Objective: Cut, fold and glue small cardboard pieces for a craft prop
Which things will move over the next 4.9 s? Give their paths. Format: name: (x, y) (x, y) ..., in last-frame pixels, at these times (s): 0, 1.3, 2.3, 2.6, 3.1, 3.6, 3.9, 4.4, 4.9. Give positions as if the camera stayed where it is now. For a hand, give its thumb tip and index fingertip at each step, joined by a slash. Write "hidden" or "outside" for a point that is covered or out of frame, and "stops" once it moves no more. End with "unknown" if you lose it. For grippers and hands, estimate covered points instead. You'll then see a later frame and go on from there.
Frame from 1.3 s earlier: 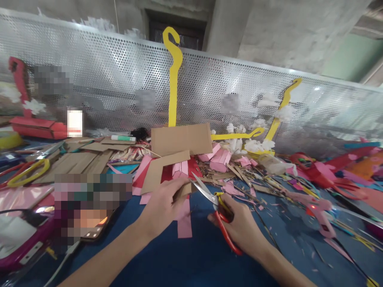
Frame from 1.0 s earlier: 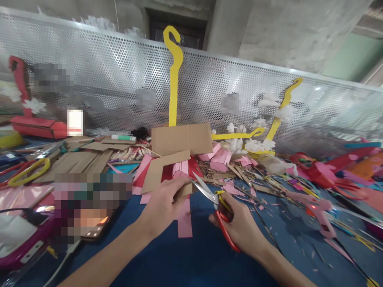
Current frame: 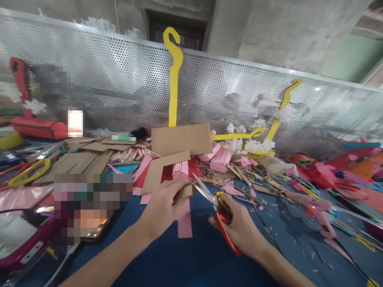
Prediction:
left hand: (186, 191)/(194, 185) (186, 190)/(194, 183) (186, 189)/(194, 183) (187, 190)/(195, 185) (187, 190)/(195, 185) (187, 190)/(195, 190) (187, 191)/(192, 194) (189, 186)/(188, 196) (191, 190)/(193, 199)
right hand: (211, 217)/(222, 214) (211, 217)/(225, 215) (211, 217)/(224, 216) (209, 215)/(225, 215) (208, 214)/(225, 216) (208, 213)/(225, 216) (209, 214)/(226, 217) (210, 212)/(230, 216) (213, 212)/(224, 213)

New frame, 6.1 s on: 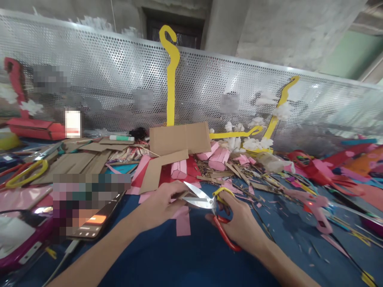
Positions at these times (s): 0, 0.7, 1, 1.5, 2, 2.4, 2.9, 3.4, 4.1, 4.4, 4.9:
red and yellow handled scissors: (215, 206) (216, 205) (216, 204) (219, 202) (220, 198) (221, 192) (218, 195) (216, 194) (216, 193) (217, 191) (216, 200)
small folded cardboard piece: (184, 201) (187, 202) (188, 202) (188, 200) (180, 214) (181, 210) (183, 205) (182, 204) (180, 219) (180, 216) (177, 213)
left hand: (188, 199)/(197, 200) (189, 199)/(201, 197) (191, 197)/(200, 195) (192, 189)/(193, 201) (188, 195)/(190, 192) (189, 197)/(190, 203) (189, 190)/(190, 194) (192, 189)/(191, 196) (190, 208)/(188, 214) (188, 204)/(185, 212) (188, 198)/(181, 206)
right hand: (210, 215)/(218, 207) (211, 212)/(219, 208) (212, 211)/(220, 211) (212, 208)/(224, 210) (211, 202)/(228, 208) (213, 199)/(223, 201) (212, 201)/(224, 205) (213, 201)/(221, 203) (221, 202)/(219, 197) (222, 201)/(219, 192) (218, 186)/(221, 194)

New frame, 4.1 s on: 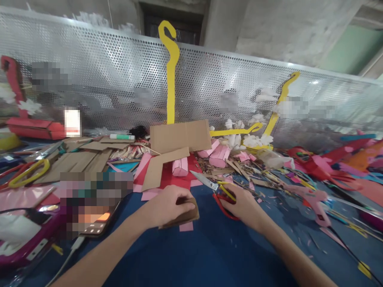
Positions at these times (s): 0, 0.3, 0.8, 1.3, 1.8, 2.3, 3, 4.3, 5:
red and yellow handled scissors: (218, 189) (219, 188) (218, 196) stops
small folded cardboard piece: (183, 214) (183, 212) (180, 209) (177, 207) (177, 192) (176, 193) (176, 194) (170, 177) (175, 175)
L-shaped cardboard sheet: (160, 160) (160, 160) (160, 160) (160, 157) (213, 146) (211, 156) (212, 157) (197, 178) (200, 169)
left hand: (193, 204)/(191, 210) (191, 200)/(187, 208) (190, 195)/(184, 202) (192, 191)/(187, 191) (188, 183)/(183, 181) (191, 182)/(180, 168) (191, 184)/(183, 175) (176, 177)/(176, 167) (180, 180)/(176, 158)
right hand: (222, 199)/(220, 193) (223, 197)/(220, 189) (220, 182)/(223, 190) (182, 147)/(183, 145) (238, 153)/(239, 151) (241, 163)/(241, 158) (243, 164)/(243, 156) (208, 217)/(206, 182) (219, 183)/(208, 176)

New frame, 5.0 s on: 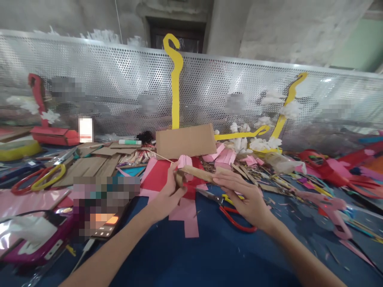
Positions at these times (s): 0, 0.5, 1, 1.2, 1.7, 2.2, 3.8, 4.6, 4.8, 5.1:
red and yellow handled scissors: (223, 203) (223, 203) (223, 203) (223, 203) (223, 203) (223, 203) (223, 203) (223, 199) (228, 187) (232, 172)
small folded cardboard piece: (180, 180) (181, 187) (185, 188) (185, 188) (185, 186) (186, 188) (185, 188) (174, 177) (171, 174) (175, 179)
L-shaped cardboard sheet: (205, 175) (214, 176) (216, 176) (217, 176) (216, 177) (217, 176) (209, 158) (185, 134) (181, 134) (186, 135)
left hand: (185, 185)/(181, 163) (190, 194)/(191, 174) (194, 198)/(188, 172) (195, 198)/(187, 172) (192, 194)/(188, 172) (188, 193)/(190, 176) (184, 177)/(183, 165) (166, 164)/(175, 158) (166, 163)/(174, 156) (171, 170)/(177, 159)
right hand: (224, 188)/(213, 182) (228, 186)/(220, 188) (231, 183)/(226, 185) (232, 183)/(227, 185) (231, 184)/(227, 185) (232, 182)/(227, 184) (245, 169)/(245, 164) (244, 210)/(232, 204) (246, 196)/(236, 187) (225, 183)/(230, 179)

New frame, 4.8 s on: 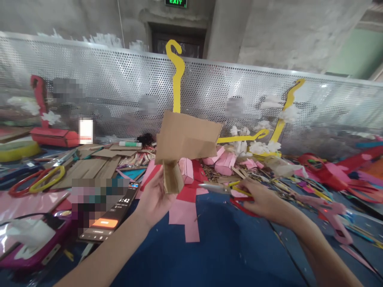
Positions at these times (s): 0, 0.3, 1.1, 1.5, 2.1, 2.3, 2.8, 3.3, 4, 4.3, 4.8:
red and yellow handled scissors: (229, 191) (233, 176) (238, 180) (232, 187) (230, 186) (228, 185) (225, 183) (226, 185) (226, 185) (220, 185) (220, 188)
small folded cardboard piece: (172, 177) (176, 182) (202, 209) (210, 221) (209, 218) (208, 218) (201, 216) (196, 215) (203, 219) (199, 214) (182, 191)
L-shaped cardboard sheet: (183, 137) (187, 138) (217, 157) (221, 162) (219, 163) (217, 162) (216, 163) (217, 162) (217, 162) (211, 161) (188, 143)
left hand: (167, 166)/(175, 158) (172, 173)/(178, 162) (194, 190)/(205, 188) (202, 200)/(207, 195) (201, 201)/(207, 196) (200, 201)/(208, 197) (199, 205)/(210, 203) (196, 207)/(204, 202) (201, 204)/(208, 200) (196, 201)/(203, 197) (179, 183)/(187, 177)
right hand: (246, 200)/(237, 191) (226, 187)/(231, 182) (220, 185)/(226, 184) (214, 187)/(223, 188) (213, 187)/(220, 188) (213, 188)/(220, 188) (213, 191)/(219, 190) (214, 192)/(220, 190) (215, 192)/(221, 192) (211, 194)/(218, 193) (218, 204)/(219, 186)

